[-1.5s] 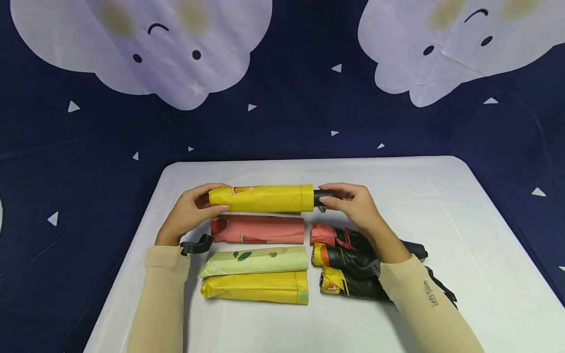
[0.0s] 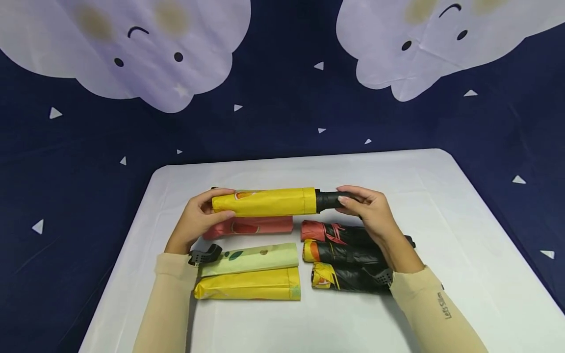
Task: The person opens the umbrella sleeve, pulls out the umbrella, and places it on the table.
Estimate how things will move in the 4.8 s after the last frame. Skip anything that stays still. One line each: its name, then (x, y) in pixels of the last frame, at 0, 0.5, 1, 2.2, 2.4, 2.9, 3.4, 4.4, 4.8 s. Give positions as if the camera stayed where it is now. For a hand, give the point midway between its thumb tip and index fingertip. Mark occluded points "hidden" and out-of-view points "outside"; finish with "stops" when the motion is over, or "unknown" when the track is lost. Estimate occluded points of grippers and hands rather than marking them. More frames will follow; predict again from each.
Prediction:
yellow umbrella sleeve: (264, 202) (266, 204) (267, 204) (244, 212) (238, 213) (232, 225) (248, 242) (254, 244) (254, 244)
black folded umbrella with pink tip: (330, 200) (339, 203) (343, 204) (338, 207) (341, 208) (349, 210) (351, 211) (353, 216) (353, 216)
left hand: (234, 203) (233, 203) (232, 204) (206, 214) (199, 216) (194, 227) (213, 238) (197, 220) (201, 195)
right hand: (340, 195) (356, 197) (363, 198) (385, 201) (391, 200) (406, 204) (404, 209) (402, 215) (379, 197)

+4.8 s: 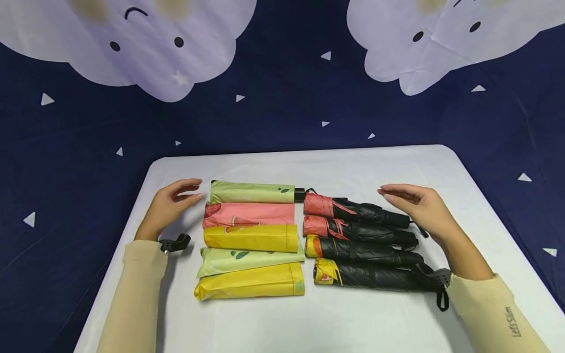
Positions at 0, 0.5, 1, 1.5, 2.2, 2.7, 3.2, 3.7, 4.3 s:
light green umbrella sleeve: (252, 192) (252, 192) (253, 192) (253, 194) (246, 183) (273, 185) (301, 198) (297, 197) (282, 192)
black folded umbrella with yellow tip: (299, 195) (299, 195) (299, 194) (300, 197) (302, 183) (342, 186) (369, 201) (368, 200) (362, 198)
left hand: (201, 188) (220, 187) (226, 192) (226, 191) (213, 181) (231, 181) (257, 191) (253, 192) (240, 188)
right hand: (384, 193) (305, 191) (298, 193) (298, 197) (299, 183) (336, 185) (359, 199) (359, 198) (371, 194)

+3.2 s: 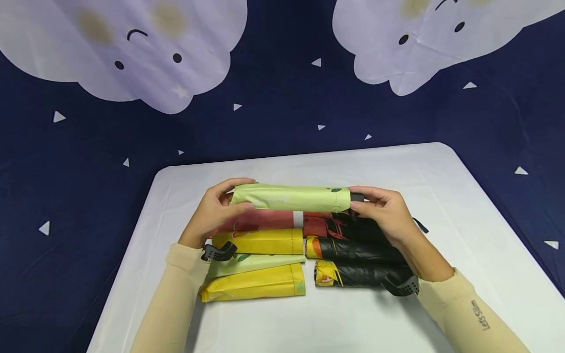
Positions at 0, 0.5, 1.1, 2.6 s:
light green umbrella sleeve: (291, 198) (287, 198) (274, 194) (244, 198)
left hand: (253, 193) (249, 194) (237, 191) (213, 194)
right hand: (351, 198) (351, 197) (363, 193) (396, 189)

